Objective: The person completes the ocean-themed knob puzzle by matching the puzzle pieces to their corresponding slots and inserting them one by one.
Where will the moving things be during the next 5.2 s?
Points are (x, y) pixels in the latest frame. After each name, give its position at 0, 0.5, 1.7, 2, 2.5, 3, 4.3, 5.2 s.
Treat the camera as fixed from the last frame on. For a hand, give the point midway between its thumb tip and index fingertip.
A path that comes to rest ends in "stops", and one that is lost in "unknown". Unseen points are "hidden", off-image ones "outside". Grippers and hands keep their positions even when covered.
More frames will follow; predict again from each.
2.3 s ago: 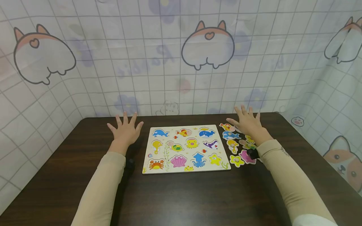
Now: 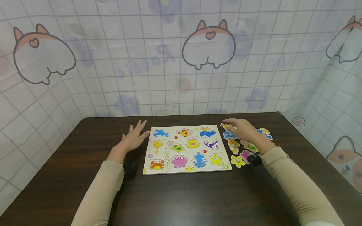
light blue dolphin puzzle piece: (230, 135) (230, 135) (230, 136) (230, 135) (227, 132) (219, 128) (183, 126) (167, 129)
left hand: (149, 125) (152, 131) (152, 135) unknown
right hand: (223, 124) (225, 129) (227, 134) (227, 133) (225, 129) (216, 125) (183, 124) (166, 127)

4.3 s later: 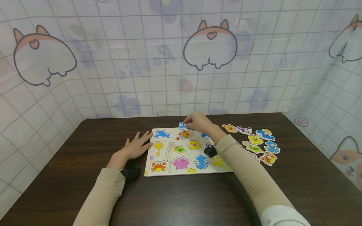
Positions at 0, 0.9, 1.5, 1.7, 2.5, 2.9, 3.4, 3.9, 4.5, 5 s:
light blue dolphin puzzle piece: (185, 127) (169, 130) (163, 132) stops
right hand: (184, 125) (168, 128) (162, 130) (160, 131) (159, 132) (160, 132) (161, 131) (164, 128) (175, 124) (192, 121)

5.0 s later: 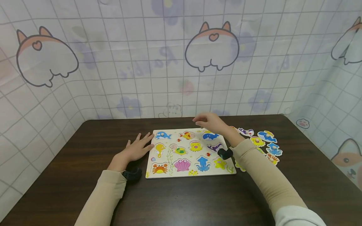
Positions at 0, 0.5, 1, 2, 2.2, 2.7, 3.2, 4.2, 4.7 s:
orange fish puzzle piece: (234, 129) (234, 129) (234, 129) (231, 130) (231, 130) (231, 128) (228, 126) (211, 125) (202, 128)
right hand: (194, 122) (212, 121) (227, 121) (228, 129) (229, 129) (229, 127) (226, 125) (209, 123) (200, 126)

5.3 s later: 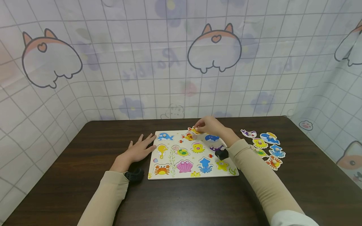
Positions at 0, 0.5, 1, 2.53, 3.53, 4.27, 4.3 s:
orange fish puzzle piece: (196, 131) (192, 134) (190, 136) stops
right hand: (195, 129) (190, 133) (188, 134) (187, 135) (206, 130) (227, 138) (228, 138)

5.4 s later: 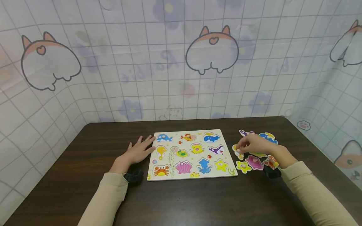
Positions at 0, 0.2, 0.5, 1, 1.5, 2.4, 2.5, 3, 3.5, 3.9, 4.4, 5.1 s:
yellow seahorse puzzle piece: (238, 151) (238, 151) (238, 151) (236, 147) (229, 144) (200, 146) (196, 146) (182, 150) (172, 151) (167, 151) (163, 151) (161, 151)
right hand: (235, 150) (235, 150) (234, 151) (234, 146) (226, 143) (198, 146) (195, 146) (180, 150) (170, 151) (166, 150) (162, 149) (160, 150)

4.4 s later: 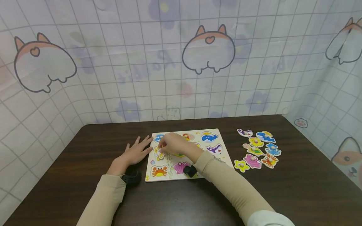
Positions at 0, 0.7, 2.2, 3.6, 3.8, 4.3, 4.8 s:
right hand: (160, 149) (158, 151) (174, 141) (226, 156) (231, 159) (238, 163) (237, 162)

